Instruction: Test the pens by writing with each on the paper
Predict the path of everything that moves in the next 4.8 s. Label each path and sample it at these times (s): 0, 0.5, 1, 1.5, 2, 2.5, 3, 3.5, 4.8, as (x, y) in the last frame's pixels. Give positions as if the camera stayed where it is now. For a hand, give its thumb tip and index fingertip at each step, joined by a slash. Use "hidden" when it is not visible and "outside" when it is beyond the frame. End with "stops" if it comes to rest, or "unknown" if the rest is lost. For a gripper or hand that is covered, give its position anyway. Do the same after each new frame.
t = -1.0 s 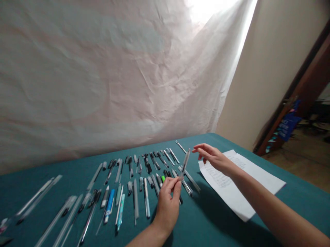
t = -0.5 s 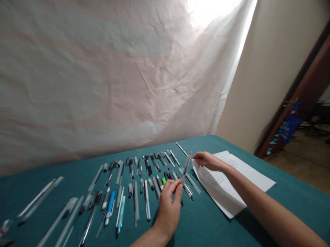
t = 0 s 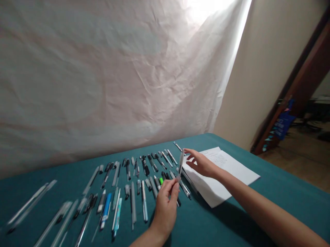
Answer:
clear gel pen: (181, 165) (192, 174) (205, 162) (215, 153) (241, 160) (243, 160) (243, 161) (241, 161) (244, 160)
left hand: (178, 186)/(181, 179) (194, 200)/(191, 182) (197, 205)/(202, 202) (209, 230)/(211, 202) (218, 238)/(215, 205) (220, 242)/(219, 209) stops
right hand: (189, 163)/(184, 152) (193, 178)/(185, 172) (188, 186)/(182, 180) (206, 157)/(203, 154) (229, 159)/(229, 160) (232, 160)/(233, 164) stops

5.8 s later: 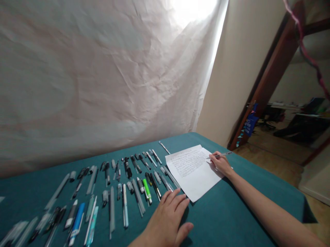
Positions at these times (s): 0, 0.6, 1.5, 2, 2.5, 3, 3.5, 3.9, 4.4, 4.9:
clear gel pen: (220, 156) (170, 205) (151, 183) (165, 145) (164, 148) stops
clear gel pen with dark end: (174, 180) (174, 180) (174, 180) (174, 180) (174, 180) (174, 180) (172, 178) (173, 176) (167, 169) (146, 181)
thin black ink refill: hidden hidden hidden hidden hidden hidden hidden hidden (162, 169) (175, 145)
left hand: (192, 229)/(192, 203) (180, 221)/(175, 198) (173, 213)/(167, 190) (169, 212)/(170, 191) (167, 212)/(172, 193) (167, 209)/(172, 197) (171, 210)/(177, 203) (170, 201)/(172, 194) (166, 192)/(162, 181) (159, 187)/(159, 184)
right hand: (210, 156)/(211, 159) (153, 186)/(157, 182) (148, 181)/(152, 185) (163, 147)/(165, 147) (163, 147)/(165, 148) (166, 173)/(168, 173) (175, 185)/(171, 177) (175, 182)/(172, 179) (160, 186)/(163, 186) (176, 157)/(174, 157)

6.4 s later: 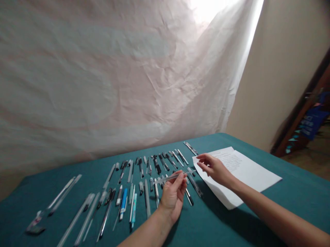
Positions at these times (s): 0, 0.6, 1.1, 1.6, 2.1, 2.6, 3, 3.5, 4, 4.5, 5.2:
left hand: (183, 175)/(181, 173) (185, 177)/(182, 173) (184, 178)/(181, 175) (183, 178)/(182, 176) (185, 179)/(184, 176) (186, 179)/(185, 177) (184, 178)/(183, 175) (184, 178)/(185, 178) (185, 179)/(186, 181) (189, 181)/(190, 181) (187, 179)/(188, 178)
right hand: (199, 163)/(198, 162) (196, 176)/(195, 176) (199, 178)/(196, 177) (196, 177)/(193, 176) (193, 182)/(191, 180) (192, 180)/(191, 179) (191, 179)/(189, 178) (193, 182)/(188, 178) (193, 183)/(189, 180) (193, 182)/(193, 184) (194, 177)/(194, 184)

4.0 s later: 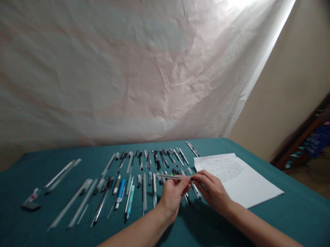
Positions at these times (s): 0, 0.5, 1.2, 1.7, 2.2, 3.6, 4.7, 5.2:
clear gel pen with dark end: (173, 177) (176, 176) (175, 174) (175, 174) (176, 175) (214, 168) (263, 166) (262, 165)
left hand: (189, 178)/(189, 180) (193, 180)/(193, 181) (192, 178)/(191, 177) (191, 177)/(191, 176) (192, 177)/(192, 176) (228, 225)/(230, 216) outside/(237, 215) outside/(239, 215)
right hand: (196, 184)/(192, 179) (197, 182)/(195, 184) (198, 177)/(198, 185) (198, 179)/(196, 181) (199, 181)/(198, 182) (209, 168)/(204, 164) (251, 167)/(253, 170) (251, 168)/(253, 170)

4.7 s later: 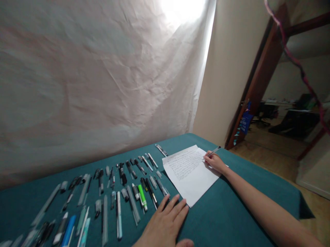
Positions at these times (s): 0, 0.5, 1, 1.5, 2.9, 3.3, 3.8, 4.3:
clear gel pen with dark end: (212, 154) (211, 153) (212, 153) (212, 153) (212, 153) (211, 153) (196, 159) (161, 177)
right hand: (205, 157)/(206, 159) (205, 158)/(206, 160) (205, 157)/(206, 159) (205, 157)/(206, 159) (206, 157)/(206, 159) (205, 157)/(206, 159) (189, 160)/(186, 158) (159, 179)/(153, 176)

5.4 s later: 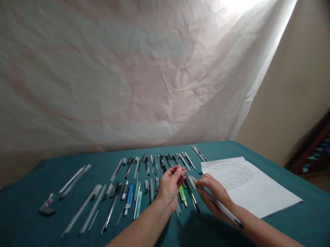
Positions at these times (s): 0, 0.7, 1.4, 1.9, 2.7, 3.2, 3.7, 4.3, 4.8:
clear gel pen with dark end: (217, 202) (211, 197) (210, 202) (188, 177) (202, 150) (205, 152) stops
clear pen cap: (182, 172) (187, 177) (189, 181) (175, 170) hidden hidden hidden hidden hidden
clear pen barrel with black refill: (204, 191) (204, 191) (204, 191) (204, 191) (204, 191) (204, 191) (202, 188) (204, 186) (199, 180)
left hand: (181, 169)/(179, 167) (186, 172)/(185, 170) (189, 176)/(186, 174) (174, 165)/(171, 163) (186, 179)/(187, 173) (186, 179)/(186, 174) (188, 180)/(188, 176) (193, 183)/(192, 178) (202, 193)/(197, 179)
right hand: (200, 191)/(195, 187) (200, 194)/(193, 189) (197, 195)/(188, 189) (196, 189)/(194, 188) (205, 154)/(206, 156) (201, 164)/(200, 161) (203, 190)/(199, 178) (202, 186)/(198, 179) (198, 184)/(199, 182)

